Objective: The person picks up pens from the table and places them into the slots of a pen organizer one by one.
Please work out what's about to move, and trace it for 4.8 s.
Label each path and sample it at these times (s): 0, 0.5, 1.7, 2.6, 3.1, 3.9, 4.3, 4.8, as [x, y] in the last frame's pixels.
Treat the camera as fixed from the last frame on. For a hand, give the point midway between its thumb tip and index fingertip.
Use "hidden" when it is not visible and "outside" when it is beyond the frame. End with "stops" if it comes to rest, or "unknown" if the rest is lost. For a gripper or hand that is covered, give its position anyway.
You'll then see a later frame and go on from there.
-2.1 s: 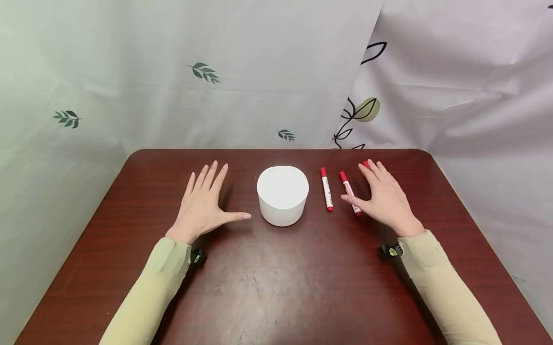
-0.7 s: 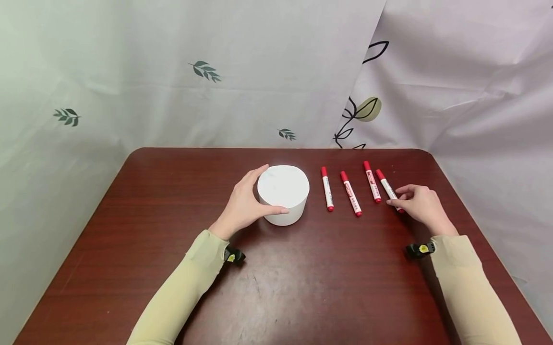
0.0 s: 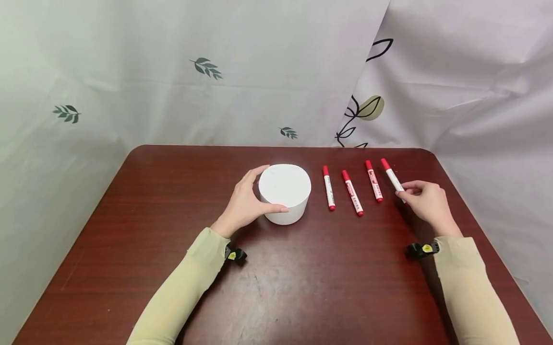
red-capped white marker: [394, 180] [393, 152] [308, 170] [304, 182] [287, 161] stops
right hand: [400, 191] [400, 165] [307, 161] [300, 176] [315, 175] [355, 175] [374, 172] [379, 180]

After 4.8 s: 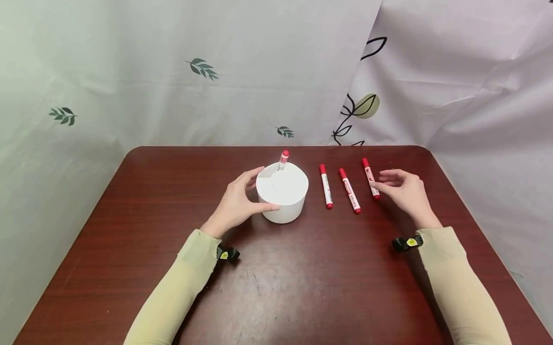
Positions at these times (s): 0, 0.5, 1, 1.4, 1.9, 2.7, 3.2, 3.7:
red-capped white marker: [371, 178] [371, 179] [370, 177] [373, 170] [370, 167] [358, 157] [342, 146] [312, 148]
right hand: [375, 178] [374, 188] [375, 189] [381, 177] [385, 163] [372, 143] [349, 127] [313, 131]

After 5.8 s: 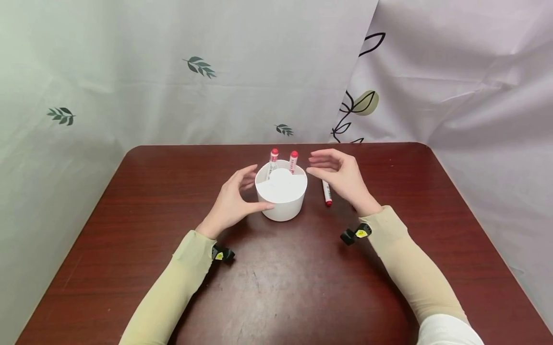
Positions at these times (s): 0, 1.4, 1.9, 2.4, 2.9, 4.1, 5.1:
red-capped white marker: hidden [349, 187] [349, 188] [348, 187] [347, 185] [353, 161] [307, 142]
right hand: [307, 162] [355, 180] [350, 191] [350, 193] [352, 192] [362, 159] [308, 131]

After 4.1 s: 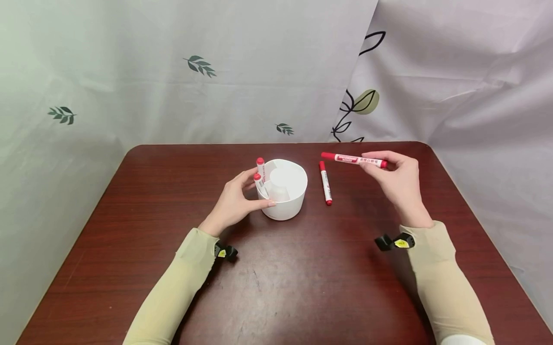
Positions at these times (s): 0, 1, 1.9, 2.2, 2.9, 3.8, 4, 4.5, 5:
red-capped white marker: [353, 160] [307, 141] [289, 158] [290, 159] [284, 157] stops
right hand: [362, 158] [308, 130] [285, 158] [285, 159] [301, 157] [330, 182] [324, 189] [327, 191] [335, 186]

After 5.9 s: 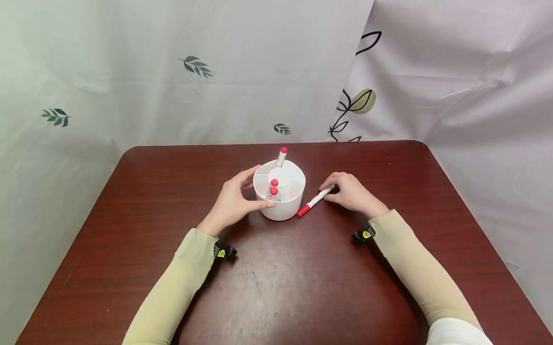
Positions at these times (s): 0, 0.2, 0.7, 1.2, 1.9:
red-capped white marker: [316, 199] [319, 203] [345, 181] [347, 142] [314, 148]
right hand: [320, 193] [326, 199] [347, 178] [349, 132] [313, 139]

